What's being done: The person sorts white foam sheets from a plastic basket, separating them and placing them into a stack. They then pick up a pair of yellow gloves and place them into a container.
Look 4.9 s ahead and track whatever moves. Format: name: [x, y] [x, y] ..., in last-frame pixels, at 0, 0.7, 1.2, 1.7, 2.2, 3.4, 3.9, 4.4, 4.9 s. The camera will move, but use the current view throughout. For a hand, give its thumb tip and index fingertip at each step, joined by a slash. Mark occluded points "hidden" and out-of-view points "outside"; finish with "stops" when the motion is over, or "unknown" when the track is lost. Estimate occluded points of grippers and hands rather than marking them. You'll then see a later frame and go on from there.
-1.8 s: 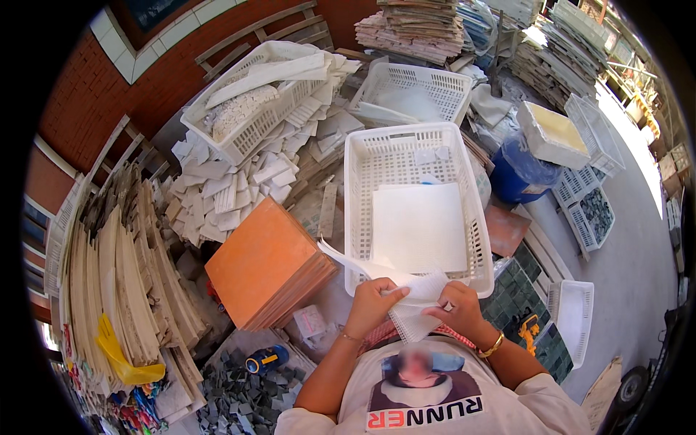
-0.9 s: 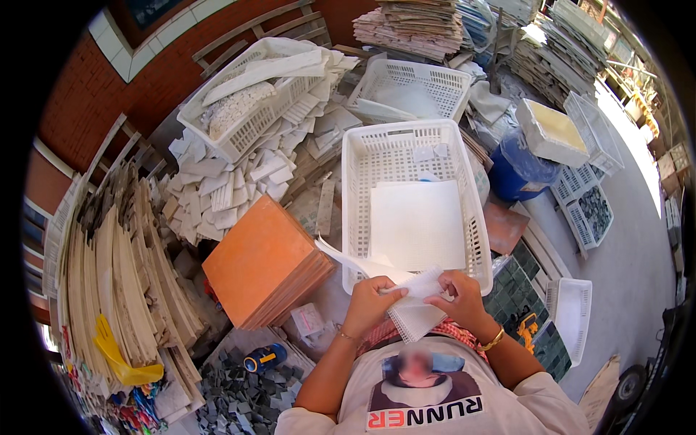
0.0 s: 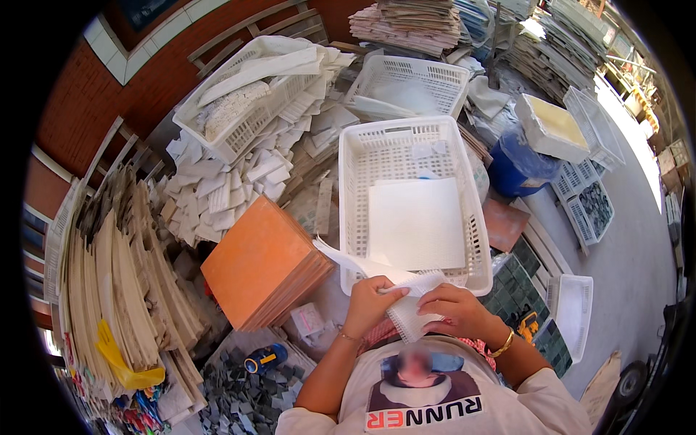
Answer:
right hand: [429, 323]/[426, 306] [432, 333]/[420, 317] [434, 327]/[421, 317] [433, 315]/[430, 310] [427, 306]/[443, 304] [439, 291]/[441, 287] [437, 280]/[442, 278] [434, 325]/[431, 311] [432, 331]/[425, 317]

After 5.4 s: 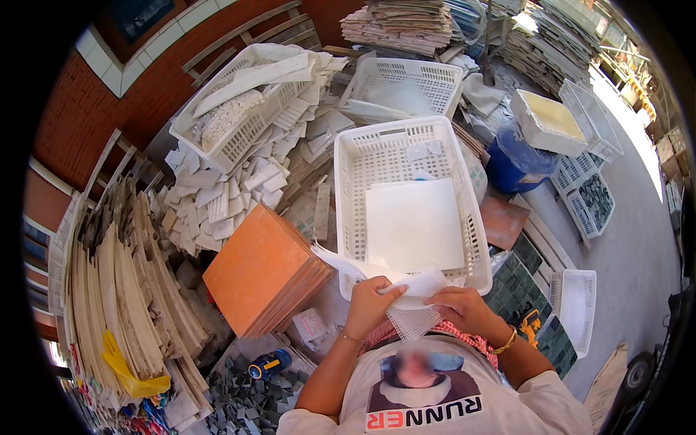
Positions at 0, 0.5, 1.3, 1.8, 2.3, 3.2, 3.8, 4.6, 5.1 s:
right hand: [438, 310]/[433, 304] [428, 306]/[439, 299] [435, 316]/[433, 309] [435, 286]/[440, 281] [429, 334]/[421, 313] [431, 337]/[420, 309] [433, 314]/[435, 309] [432, 304]/[442, 283] [433, 315]/[436, 308]

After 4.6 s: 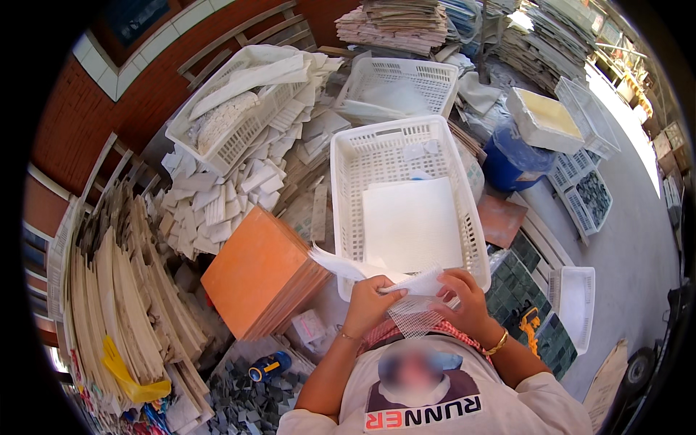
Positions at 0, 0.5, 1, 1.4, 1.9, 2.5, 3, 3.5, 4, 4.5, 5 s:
stack of white mesh sheets: [395, 282] [396, 282] [395, 281] [396, 281] [388, 277] [325, 259] [264, 278] [263, 281] [263, 281] [263, 281] [270, 278]
white mesh sheet: [411, 225] [411, 225] [411, 225] [411, 225] [411, 225] [411, 225] [411, 225] [411, 225] [411, 225] [411, 220] [290, 170]
left hand: [403, 292]/[398, 294] [404, 293]/[398, 296] [405, 292]/[396, 299] [405, 289]/[396, 296] [391, 277]/[398, 289] [303, 291]/[313, 296] [264, 319]/[273, 321] [261, 352]/[264, 346] [286, 374]/[287, 371] [291, 374]/[293, 372] [280, 335]/[285, 331]
right hand: [431, 304]/[440, 283] [432, 315]/[435, 308] [433, 287]/[446, 279] [428, 326]/[428, 314] [440, 278]/[444, 271] [407, 323]/[401, 306] [419, 274]/[418, 270] [419, 271]/[415, 250] [419, 270]/[417, 255] [437, 214]/[441, 211] [332, 203]/[324, 194]

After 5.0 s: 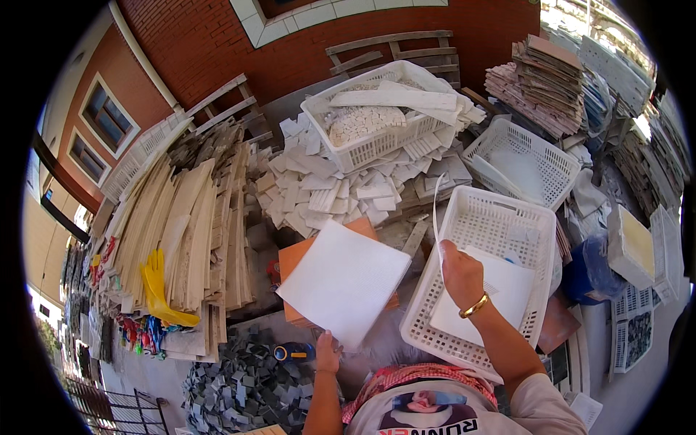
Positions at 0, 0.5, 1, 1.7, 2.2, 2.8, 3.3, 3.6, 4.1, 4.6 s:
stack of white mesh sheets: [345, 282] [351, 278] [353, 283] [359, 281] stops
white mesh sheet: [437, 221] [339, 277] [333, 244] [356, 170] [334, 276] [309, 243] [331, 275] [314, 216] [302, 266] [324, 279]
left hand: [327, 333]/[332, 332] [344, 329]/[343, 327] [346, 326]/[348, 320] [346, 325]/[349, 321] [347, 328]/[348, 324] stops
right hand: [447, 258]/[446, 247] [333, 319]/[331, 314] [336, 247]/[333, 241] [382, 136]/[376, 127] [334, 321]/[331, 312] [314, 228]/[309, 222] [334, 318]/[332, 311] [358, 208]/[357, 203] [325, 292]/[323, 285] [332, 325]/[331, 320]

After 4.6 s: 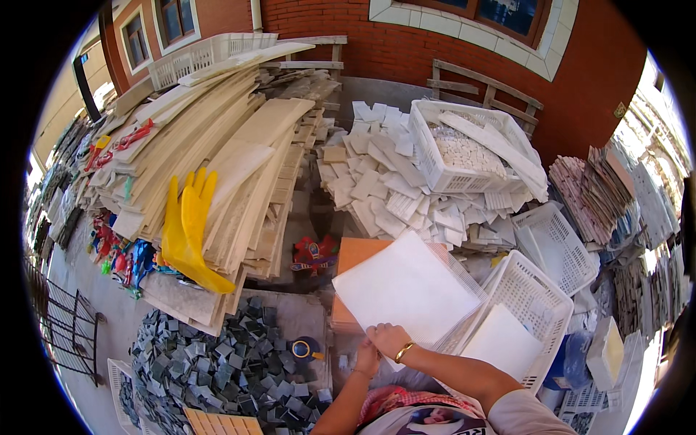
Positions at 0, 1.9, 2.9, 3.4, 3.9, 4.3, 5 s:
stack of white mesh sheets: [405, 296] [402, 293] [402, 297] [399, 299] [432, 313] [512, 405] outside
left hand: [380, 338]/[380, 336] [378, 338]/[379, 335] [372, 331]/[378, 328] [378, 330]/[378, 326] [378, 334]/[377, 331] [471, 396]/[464, 391] outside
right hand: [375, 338]/[377, 332] [365, 336]/[377, 326] [393, 307]/[403, 286] [451, 294]/[465, 295] [477, 356]/[481, 361] [506, 432]/[501, 425] outside

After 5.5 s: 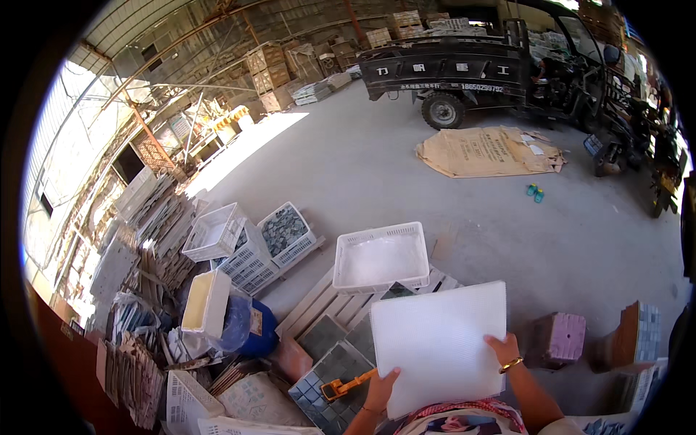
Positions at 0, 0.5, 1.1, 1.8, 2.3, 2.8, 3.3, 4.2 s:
stack of white mesh sheets: [439, 346] [549, 295] [540, 226] [458, 196] [448, 201] [471, 228] [459, 205] [494, 256]
left hand: [397, 370]/[395, 367] [520, 305]/[514, 310] [516, 228]/[516, 237] [454, 188]/[449, 189] [456, 207]/[444, 203] [487, 234]/[474, 248] [473, 256]/[463, 242] [525, 267]/[518, 274]
right hand: [486, 338]/[487, 338] [575, 310]/[574, 307] [579, 228]/[580, 232] [468, 168]/[461, 154] [440, 184]/[428, 190] [454, 209]/[449, 216] [450, 173]/[442, 179] [452, 237]/[455, 241]

